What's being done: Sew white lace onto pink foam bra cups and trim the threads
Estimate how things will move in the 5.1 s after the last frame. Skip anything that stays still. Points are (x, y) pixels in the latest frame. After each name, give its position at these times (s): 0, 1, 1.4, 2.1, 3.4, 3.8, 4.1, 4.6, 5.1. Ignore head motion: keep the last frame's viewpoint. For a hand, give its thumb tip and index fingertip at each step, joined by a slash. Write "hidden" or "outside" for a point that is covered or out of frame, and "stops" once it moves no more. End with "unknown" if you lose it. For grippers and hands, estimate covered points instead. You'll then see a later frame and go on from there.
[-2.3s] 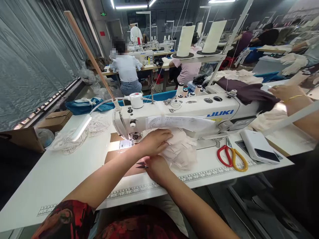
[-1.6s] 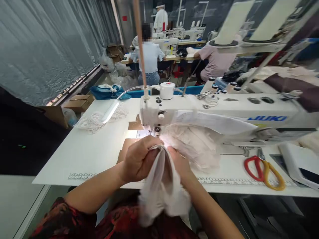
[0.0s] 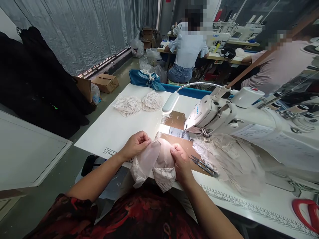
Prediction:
pink foam bra cup with white lace: (165, 165) (217, 172) (177, 166) (176, 179) (176, 157) (165, 171) (166, 172) (165, 176) (168, 177)
pink foam bra cup with white lace: (145, 163) (126, 129) (117, 127) stops
left hand: (151, 141)/(147, 143) (129, 139)/(134, 134) (153, 160)/(155, 163) (167, 160)/(162, 170) unknown
right hand: (171, 147)/(172, 153) (178, 179)/(176, 180) (192, 169)/(196, 174) (180, 168)/(176, 155) (190, 159)/(187, 163) (171, 169)/(171, 169) (175, 164)/(175, 169) (172, 165)/(175, 172) (172, 164)/(173, 170)

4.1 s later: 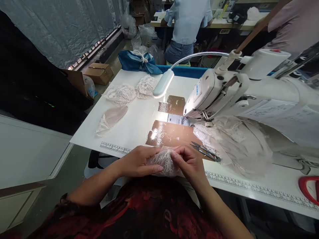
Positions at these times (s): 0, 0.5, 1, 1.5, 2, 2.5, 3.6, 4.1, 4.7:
pink foam bra cup with white lace: (163, 162) (164, 166) (167, 167) (172, 164) (170, 118) (171, 129) (173, 118) (171, 117) (141, 119)
left hand: (162, 168)/(164, 159) (164, 156)/(165, 158) (168, 155)/(165, 160) (175, 152)/(169, 155) (169, 121)/(168, 125) (180, 130)/(179, 132) (181, 123)/(184, 121) (178, 122)/(182, 120) (108, 126)/(108, 121)
right hand: (172, 153)/(173, 158) (170, 154)/(173, 161) (170, 154)/(171, 159) (173, 150)/(176, 155) (196, 137)/(189, 137) (186, 136)/(180, 136) (189, 134)/(180, 129) (188, 133)/(179, 127) (186, 133)/(180, 128)

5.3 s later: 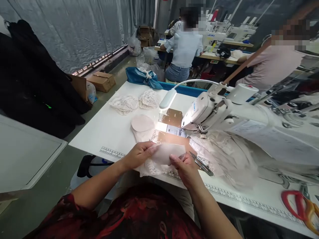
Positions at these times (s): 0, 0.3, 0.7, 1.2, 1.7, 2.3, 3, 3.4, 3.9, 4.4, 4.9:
pink foam bra cup with white lace: (164, 156) (169, 149) (169, 163) (174, 168) (182, 160) (176, 173) (172, 168) (172, 169) (172, 173) (170, 170) (172, 170)
left hand: (156, 148)/(158, 153) (166, 163)/(173, 161) (166, 155)/(163, 158) (164, 147)/(165, 142) (147, 163)/(152, 138) (164, 173)/(172, 143) (159, 156)/(160, 160) (169, 174)/(169, 164) (165, 169)/(168, 153) (174, 163)/(170, 165) (176, 161)/(173, 164)
right hand: (172, 154)/(169, 153) (180, 152)/(170, 151) (174, 156)/(169, 151) (179, 158)/(176, 156) (172, 178)/(169, 177) (172, 163)/(168, 160) (189, 158)/(178, 163) (175, 161)/(180, 169) (174, 164)/(174, 164) (175, 159)/(177, 165) (178, 159)/(179, 162)

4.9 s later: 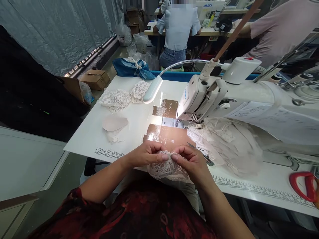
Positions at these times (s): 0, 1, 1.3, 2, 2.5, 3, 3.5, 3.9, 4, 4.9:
pink foam bra cup with white lace: (165, 167) (162, 128) (162, 129) (164, 125) (164, 123) (162, 127) (161, 141) (165, 144) (165, 144) (163, 134)
left hand: (169, 157)/(167, 160) (174, 136)/(174, 139) (177, 135)/(174, 139) (176, 129)/(177, 128) (175, 127)/(177, 124) (165, 136)/(171, 137) (174, 167)/(176, 167) (169, 141)/(171, 136) (170, 142)/(173, 137) (167, 133)/(175, 128)
right hand: (171, 155)/(173, 157) (185, 134)/(177, 135) (181, 137)/(175, 135) (183, 135)/(176, 129) (183, 136)/(176, 130) (183, 135)/(175, 132) (182, 138)/(174, 135) (182, 137)/(175, 132) stops

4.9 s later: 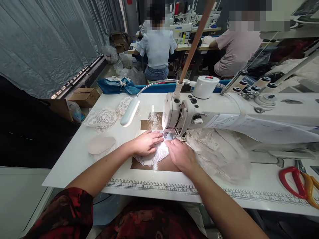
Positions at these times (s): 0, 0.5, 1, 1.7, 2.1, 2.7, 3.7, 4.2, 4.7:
pink foam bra cup with white lace: (153, 149) (151, 149) (151, 150) (149, 149) (150, 150) (150, 148) (150, 134) (149, 134) (151, 147)
left hand: (156, 148)/(164, 141) (158, 150)/(157, 153) (158, 154)/(163, 154) (158, 156)/(166, 155) (159, 156)/(166, 151) (158, 153)/(165, 148) (156, 140)/(165, 137) (157, 139)/(165, 136) (158, 143)/(158, 140)
right hand: (172, 148)/(166, 145) (174, 155)/(171, 158) (176, 160)/(168, 158) (177, 159)/(168, 155) (176, 159)/(168, 157) (174, 157)/(169, 157) (173, 147)/(164, 141) stops

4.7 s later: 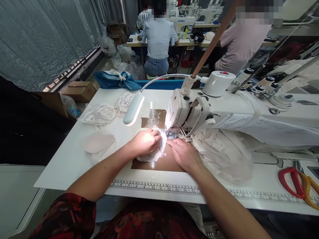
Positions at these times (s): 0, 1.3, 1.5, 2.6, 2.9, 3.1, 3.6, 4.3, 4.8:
pink foam bra cup with white lace: (153, 146) (153, 145) (154, 145) (154, 137) stops
left hand: (160, 142)/(160, 139) (162, 147)/(164, 144) (164, 151)/(167, 146) (164, 142)/(168, 139) (163, 140)/(166, 137) (163, 145)/(166, 140) (162, 147)/(167, 144) (164, 147)/(167, 139) (164, 146)/(164, 146)
right hand: (175, 147)/(167, 143) (171, 153)/(166, 152) (175, 149)/(168, 144) (174, 147)/(166, 142) (173, 145)/(165, 139) (174, 144)/(168, 139) (174, 146)/(167, 141) (173, 145)/(167, 140) (175, 146)/(168, 143)

